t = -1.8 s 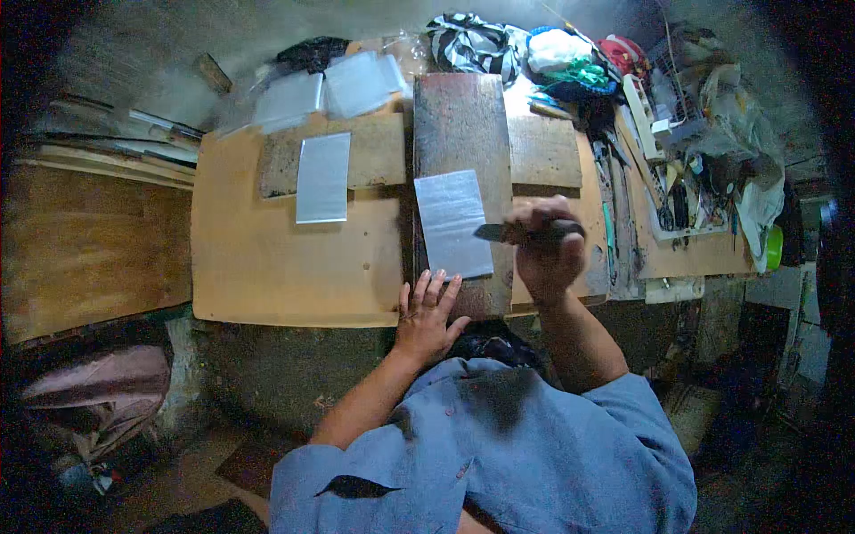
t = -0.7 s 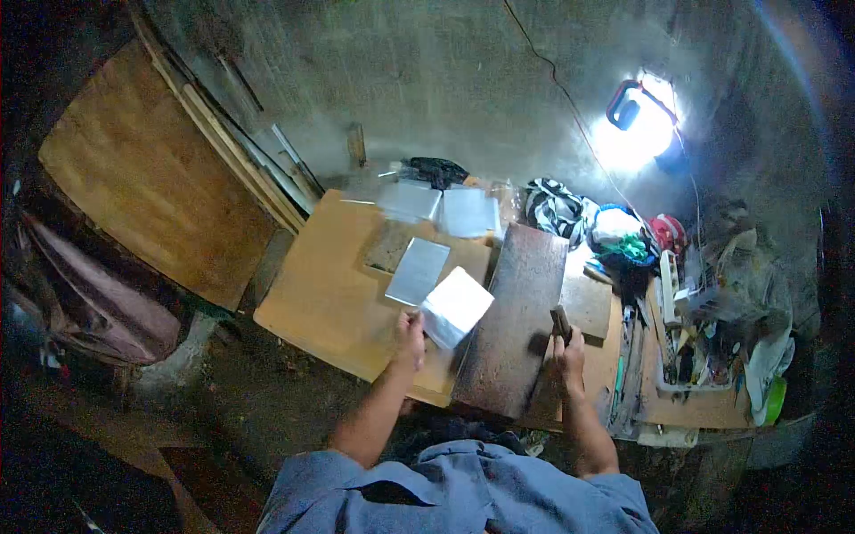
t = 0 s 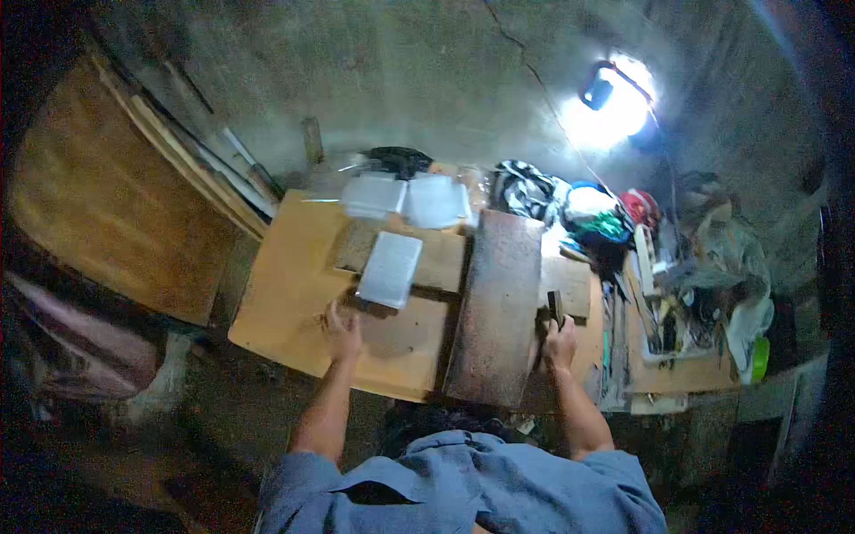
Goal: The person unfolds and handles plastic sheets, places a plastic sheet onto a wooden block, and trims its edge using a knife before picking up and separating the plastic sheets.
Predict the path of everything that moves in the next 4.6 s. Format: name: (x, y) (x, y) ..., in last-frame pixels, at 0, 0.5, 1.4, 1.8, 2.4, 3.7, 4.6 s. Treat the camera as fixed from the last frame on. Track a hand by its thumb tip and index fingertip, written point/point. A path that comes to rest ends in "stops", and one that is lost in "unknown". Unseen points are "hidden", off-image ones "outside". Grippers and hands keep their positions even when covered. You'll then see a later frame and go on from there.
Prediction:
dark-handled knife: (556, 310) (568, 317) hidden hidden hidden (576, 341) (576, 341)
long translucent plastic sheets: (374, 196) (374, 196) (374, 196) (374, 196) (374, 198) (477, 365) (463, 360)
left hand: (356, 316)/(332, 302) (341, 305)/(320, 286) (342, 304)/(325, 282) (341, 297)/(321, 276) (344, 299)/(326, 280) (444, 355)/(468, 359) (441, 355)/(459, 347)
right hand: (553, 320)/(564, 314) (565, 326)/(581, 322) (409, 214)/(416, 198) (385, 190)/(393, 175) (386, 191)/(398, 177) (493, 379)/(498, 364) (546, 425)/(552, 402)

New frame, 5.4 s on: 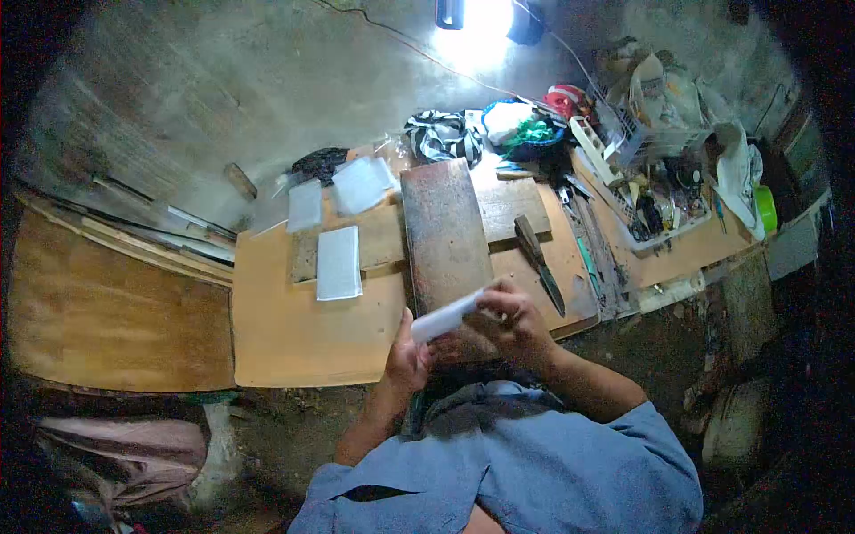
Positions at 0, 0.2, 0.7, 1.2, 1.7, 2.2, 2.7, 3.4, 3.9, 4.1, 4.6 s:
long translucent plastic sheets: (450, 319) (463, 295) (462, 318) (448, 306) (431, 298) (428, 293) (437, 298) (451, 317) (444, 310) (440, 306) (489, 267)
left hand: (405, 309)/(442, 314) (404, 312)/(434, 316) (424, 305)/(448, 301) (428, 295)/(439, 288) (343, 285)/(363, 267) (360, 294)/(352, 288) (347, 318)/(332, 304) (367, 341)/(361, 332) (358, 331)/(352, 318) (353, 327)/(346, 313) (370, 320)/(349, 290)
right hand: (469, 321)/(472, 312) (480, 287)/(484, 280) (479, 293)/(482, 294) (465, 320)/(472, 293) (492, 296)/(498, 277) (508, 300)/(501, 298) (549, 292)/(552, 288) (559, 286)/(556, 279) (550, 283)/(553, 274) (546, 281)/(547, 272) (598, 227)/(591, 222)

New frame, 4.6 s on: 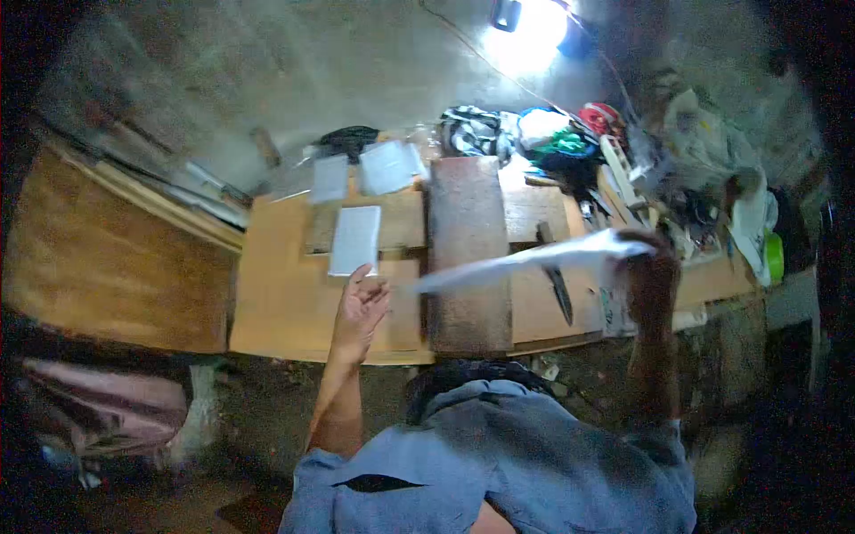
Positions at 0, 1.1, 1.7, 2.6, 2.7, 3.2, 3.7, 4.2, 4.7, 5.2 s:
long translucent plastic sheets: (521, 262) (586, 246) (544, 233) (481, 310) (477, 321) (459, 294) (460, 293) (456, 291) (470, 322) (462, 293)
left hand: (389, 299)/(371, 267) (404, 306)/(403, 282) (524, 366)/(538, 352) (475, 295)/(479, 292) (464, 294)/(476, 292) (398, 271)/(420, 261) (401, 277)/(408, 265) (384, 294)/(367, 280) (365, 327)/(361, 319) (399, 293)/(400, 278)
right hand: (628, 239)/(621, 234) (638, 224)/(627, 215) (611, 217)/(614, 214) (509, 294)/(496, 292) (499, 299)/(491, 293) (506, 317)/(510, 299) (503, 317)/(499, 308) (554, 310)/(552, 305) (598, 300)/(591, 300) (555, 280)/(567, 253)

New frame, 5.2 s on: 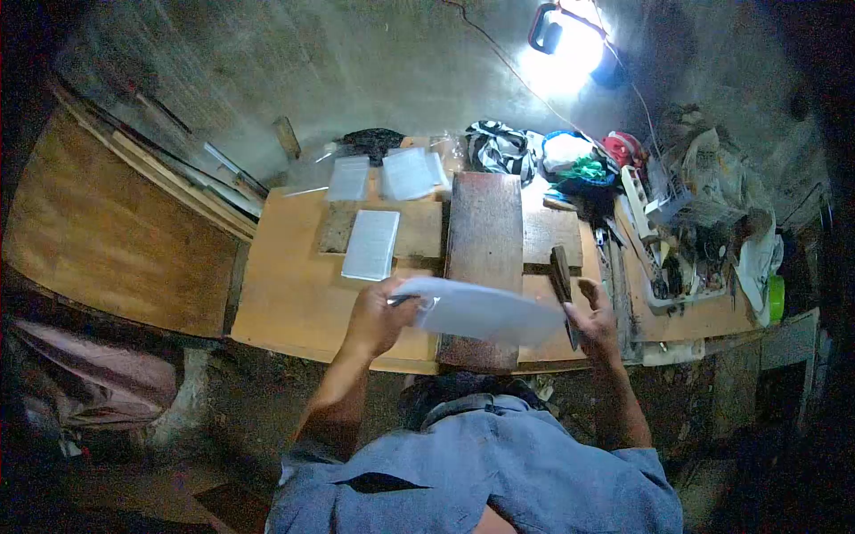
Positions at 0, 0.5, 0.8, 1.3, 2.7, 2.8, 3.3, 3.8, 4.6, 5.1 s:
long translucent plastic sheets: (481, 311) (490, 306) (484, 281) (474, 273) (439, 280) (440, 278) (436, 290) (440, 291) (433, 295) (419, 296)
left hand: (419, 305)/(421, 290) (456, 287)/(458, 275) (476, 276)/(480, 266) (462, 275)/(471, 264) (394, 280)/(415, 268) (401, 281)/(426, 272) (404, 295)/(415, 300) (419, 303)/(432, 290) (406, 316)/(410, 293) (363, 284)/(377, 260)
right hand: (568, 306)/(582, 280) (503, 289)/(506, 278) (512, 260)/(509, 261) (501, 263)/(502, 266) (486, 259)/(482, 238) (482, 262)/(484, 231) (485, 273)/(489, 244) (466, 284)/(477, 244) (461, 298)/(474, 250) (466, 317)/(459, 300)

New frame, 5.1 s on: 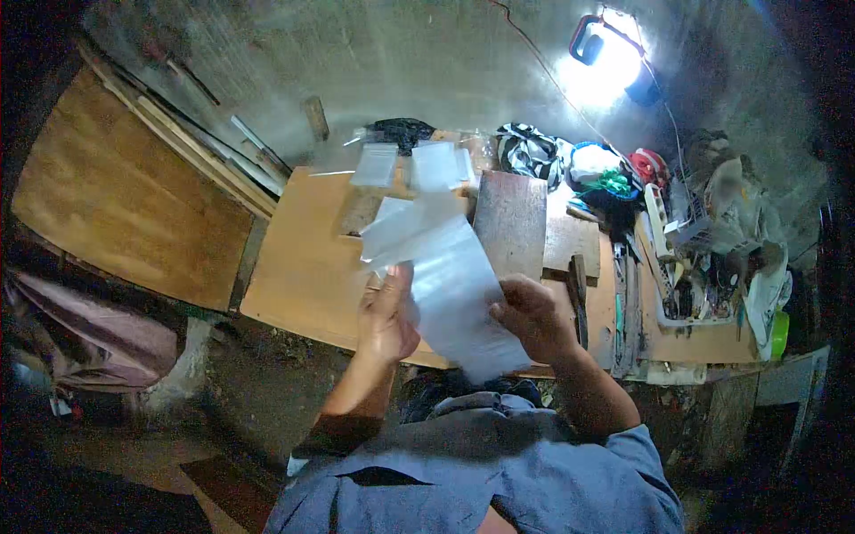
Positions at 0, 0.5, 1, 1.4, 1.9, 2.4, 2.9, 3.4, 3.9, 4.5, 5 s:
long translucent plastic sheets: (448, 284) (440, 271) (449, 274) (456, 291) (436, 288) (463, 281) (488, 312) (495, 310) (499, 304) (503, 288) (514, 278)
left hand: (393, 266)/(408, 244) (400, 273)/(423, 251) (385, 272)/(421, 250) (442, 292)/(444, 272) (346, 252)/(370, 236) (373, 270)/(364, 257) (403, 306)/(404, 305) (414, 297)/(418, 296) (427, 286)/(433, 285) (485, 272)/(488, 267) (509, 255)/(513, 245)
right hand: (491, 311)/(485, 293) (485, 290)/(489, 280) (495, 285)/(499, 281) (475, 286)/(490, 268) (514, 323)/(521, 288) (562, 309)/(557, 302) (593, 310)/(583, 310) (583, 307)/(584, 307) (573, 311)/(572, 303) (514, 284)/(521, 261) (545, 248)/(539, 244)

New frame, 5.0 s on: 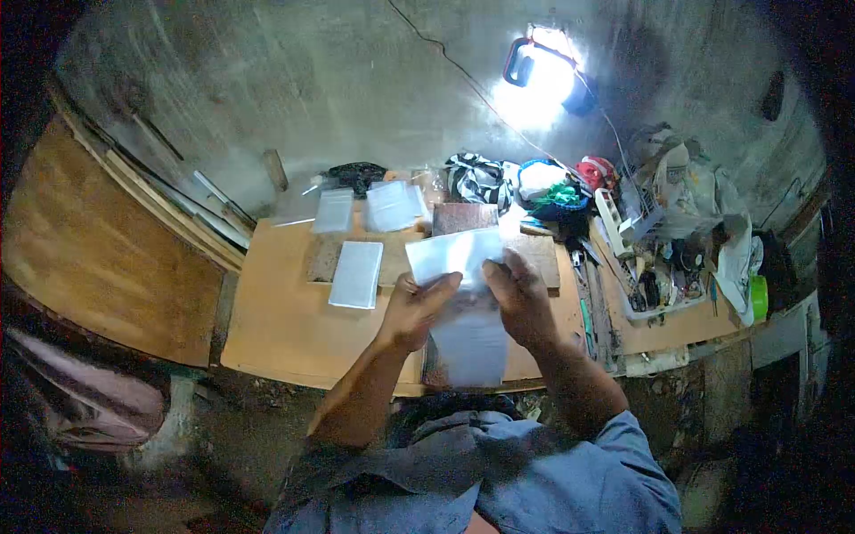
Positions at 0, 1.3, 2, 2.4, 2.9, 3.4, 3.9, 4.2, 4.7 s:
long translucent plastic sheets: (464, 300) (451, 287) (402, 275) (403, 290) (450, 332) (455, 309) (456, 334) (453, 320) (441, 289)
left hand: (456, 280)/(459, 270) (430, 292)/(444, 279) (381, 274)/(386, 257) (326, 270)/(339, 264) (347, 326)/(340, 322) (387, 304)/(386, 293) (427, 303)/(428, 298) (430, 285)/(431, 279) (458, 339)/(455, 326)
right hand: (488, 268)/(484, 265) (480, 274)/(483, 275) (461, 336)/(469, 303) (509, 326)/(510, 314) (561, 318)/(558, 318) (531, 310)/(540, 295) (456, 298)/(461, 288) (471, 277)/(472, 279) (482, 236)/(471, 235)

